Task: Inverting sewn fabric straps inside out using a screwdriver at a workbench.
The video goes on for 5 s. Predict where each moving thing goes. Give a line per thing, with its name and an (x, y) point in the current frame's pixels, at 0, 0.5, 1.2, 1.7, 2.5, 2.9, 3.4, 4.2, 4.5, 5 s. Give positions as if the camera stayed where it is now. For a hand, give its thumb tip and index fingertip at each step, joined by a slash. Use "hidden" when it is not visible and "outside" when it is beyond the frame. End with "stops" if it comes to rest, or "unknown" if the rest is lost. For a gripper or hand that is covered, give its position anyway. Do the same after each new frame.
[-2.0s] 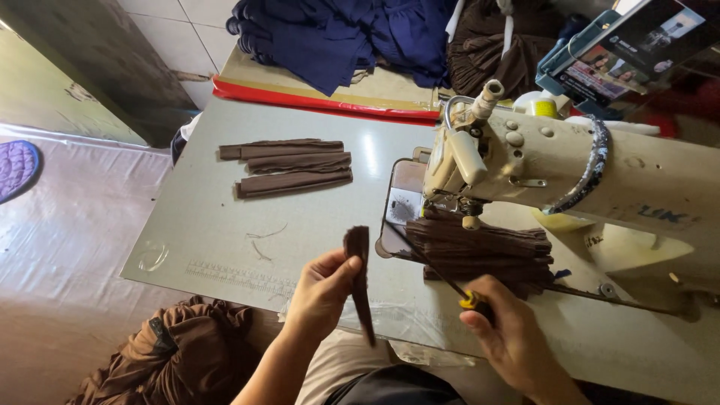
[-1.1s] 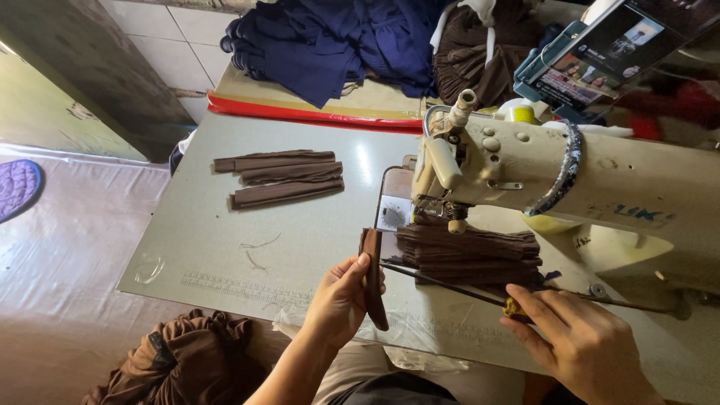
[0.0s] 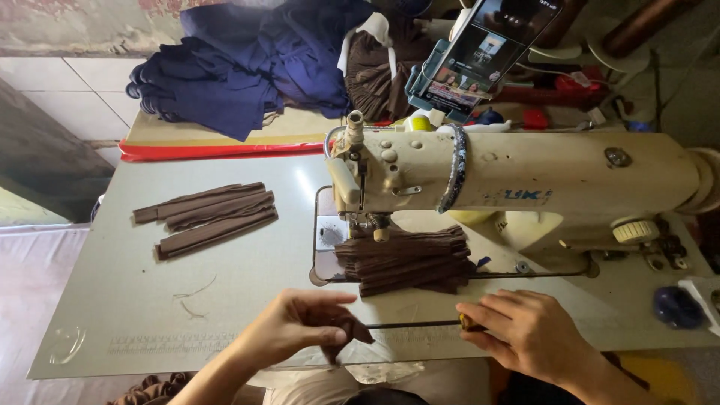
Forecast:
yellow and black screwdriver: (441, 323) (434, 327) (425, 330) (422, 301) (355, 305) (353, 313) (350, 291) (420, 302) (548, 292) (464, 269)
brown fabric strap: (343, 328) (352, 335) (350, 328) (346, 255) (319, 259) (304, 273) (336, 275) (385, 342) (455, 322) (392, 256)
left hand: (342, 339)/(357, 305) (369, 347)/(379, 339) (342, 335)/(352, 328) (338, 265)/(344, 268) (329, 276)/(355, 276) (265, 254)/(305, 262) (328, 276)/(355, 298) (364, 340)/(364, 368) (332, 347)/(315, 367) (354, 274)/(344, 266)
right hand: (465, 333)/(460, 308) (460, 334)/(456, 309) (446, 345)/(445, 320) (430, 324)/(431, 302) (369, 321)/(359, 331) (361, 340)/(361, 319) (363, 331)/(359, 320) (378, 365)/(398, 348) (466, 337)/(494, 322) (427, 275)/(451, 272)

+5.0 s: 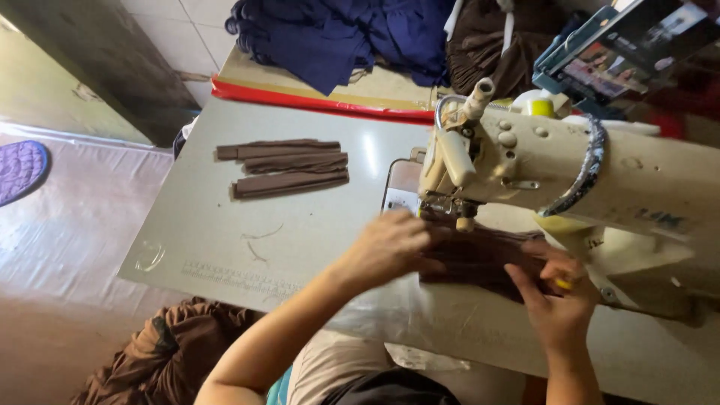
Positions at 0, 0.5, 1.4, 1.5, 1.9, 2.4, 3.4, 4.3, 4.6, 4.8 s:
yellow and black screwdriver: (566, 285) (595, 341) (486, 290) (488, 294) (518, 307) (522, 305) (542, 322) (517, 320) (484, 303) (467, 315)
brown fabric strap: hidden (320, 180) (423, 288) (407, 292) (396, 288) (401, 284) (424, 301) (428, 299) (422, 265) (400, 258)
left hand: (432, 259)/(421, 248) (315, 177)/(313, 173) (419, 295)/(429, 286) (405, 283)/(411, 280) (394, 267)/(395, 274) (401, 266)/(399, 273) (429, 297)/(449, 279) (433, 308)/(440, 302) (427, 261)/(418, 243) (367, 259)/(388, 276)
right hand: (515, 279)/(548, 284) (517, 315)/(544, 327) (430, 306)/(455, 313) (451, 317)/(469, 314) (542, 327)/(546, 294) (550, 322)/(553, 289) (569, 338)/(571, 307) (537, 334)/(540, 310) (493, 331)/(497, 302) (474, 343)/(475, 316)

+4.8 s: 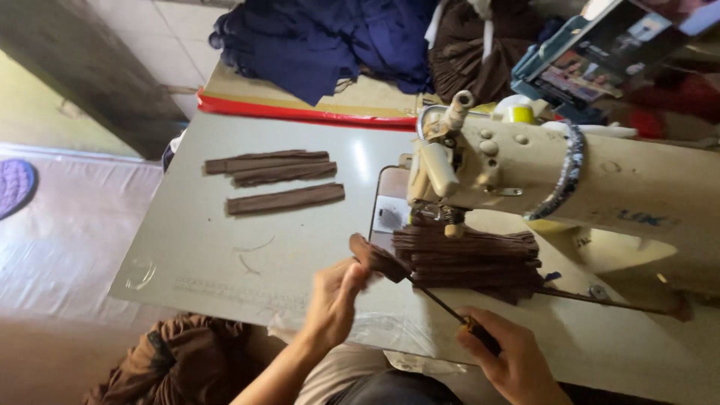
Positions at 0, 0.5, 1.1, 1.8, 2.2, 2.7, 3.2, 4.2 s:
yellow and black screwdriver: (450, 312) (402, 314) (403, 295) (376, 264) (385, 224) (395, 245) (397, 248) (375, 265)
brown fabric strap: (379, 260) (328, 246) (331, 206) (349, 209) (374, 165) (386, 193) (406, 220) (311, 228)
left hand: (345, 263)/(369, 279) (326, 243)/(355, 234) (378, 265)/(384, 245) (334, 214)/(370, 214) (387, 185)/(406, 167) (407, 203)/(415, 196) (410, 214)/(410, 215) (321, 216)/(349, 225)
right hand: (458, 339)/(458, 312) (412, 342)/(412, 324) (419, 314)/(396, 321) (382, 290)/(371, 275) (375, 240)/(365, 229) (413, 256)/(422, 219) (417, 225)/(419, 228) (386, 305)/(386, 274)

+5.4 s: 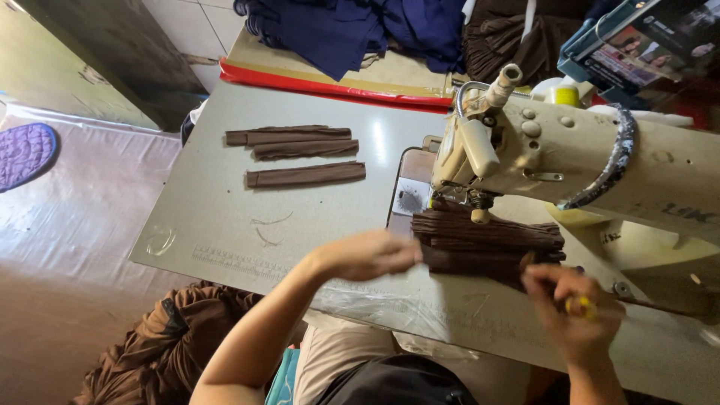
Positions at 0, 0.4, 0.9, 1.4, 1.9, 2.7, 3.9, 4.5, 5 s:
yellow and black screwdriver: (576, 304) (515, 292) (494, 284) (477, 289) (520, 294) (532, 291) (572, 305) (559, 308) (518, 289)
brown fabric strap: (472, 268) (501, 293) stops
brown fabric strap: (305, 175) (307, 180) (357, 245) (328, 151) (408, 282) (400, 270) (485, 283) (467, 290) (436, 218)
brown fabric strap: hidden hidden (362, 195) (360, 176) stops
left hand: (415, 258)/(414, 268) (347, 179)/(344, 175) (357, 188)/(360, 208) (325, 125)/(323, 104) (397, 262)/(399, 263) (399, 254)/(400, 269) (442, 288)/(464, 270) (456, 279)/(476, 268) (384, 237)/(378, 249)
right hand: (528, 283)/(550, 297) (506, 306)/(528, 288) (496, 300)/(508, 277) (507, 305)/(514, 290) (550, 316)/(557, 278) (571, 310)/(572, 278) (609, 322)/(612, 283) (588, 325)/(590, 287) (526, 311)/(533, 283)

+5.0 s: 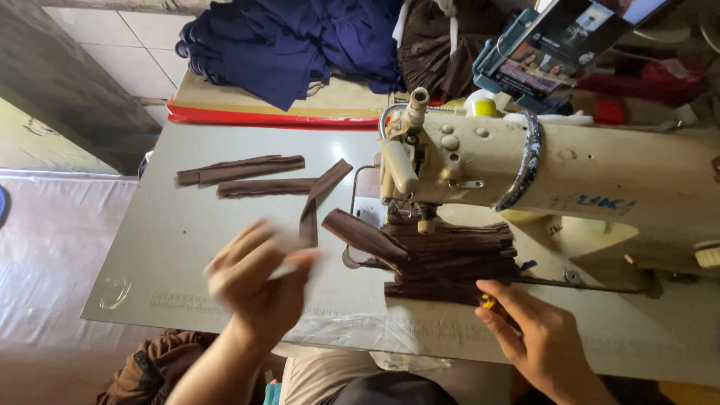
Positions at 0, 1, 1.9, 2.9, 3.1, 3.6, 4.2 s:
yellow and black screwdriver: (470, 292) (409, 308) (397, 321) (397, 311) (407, 316) (515, 335) (559, 325)
brown fabric strap: (366, 239) (342, 249) (359, 250) (345, 256) (380, 281) (455, 363) (477, 320)
left hand: (323, 261)/(323, 272) (342, 247)/(370, 252) (352, 270)/(389, 285) (347, 250)/(370, 262) (362, 268)/(388, 290) (441, 361)/(430, 380) (457, 303)/(461, 302)
right hand: (480, 312)/(483, 285) (420, 332)/(416, 313) (417, 327)/(396, 355) (411, 337)/(401, 325) (421, 336)/(404, 330) (449, 375)/(487, 365) (500, 347)/(528, 342)

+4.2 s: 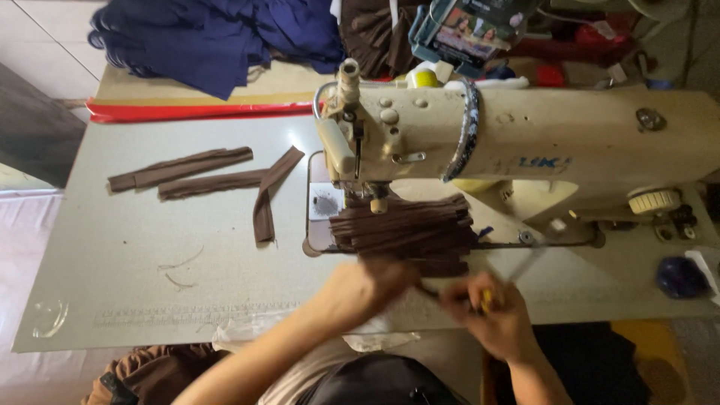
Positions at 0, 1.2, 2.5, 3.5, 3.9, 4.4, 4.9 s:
yellow and black screwdriver: (503, 287) (415, 280) (410, 276) (433, 280) (434, 278) (439, 278) (461, 255)
brown fabric strap: (430, 292) (435, 234) hidden hidden hidden hidden hidden
brown fabric strap: (268, 191) (268, 191) (272, 242) (322, 285) (325, 285) (324, 285) (336, 262)
left hand: (406, 278)/(411, 277) (324, 266)/(319, 258) (280, 239)/(284, 237) (316, 264)/(317, 271) (318, 264)/(323, 268) (329, 273)/(331, 279) (338, 265)/(350, 256)
right hand: (452, 315)/(477, 307) (427, 284)/(432, 280) (420, 297)/(419, 275) (456, 291)/(457, 267) (457, 288)/(458, 265) (463, 290)/(463, 262) (494, 263)/(490, 240)

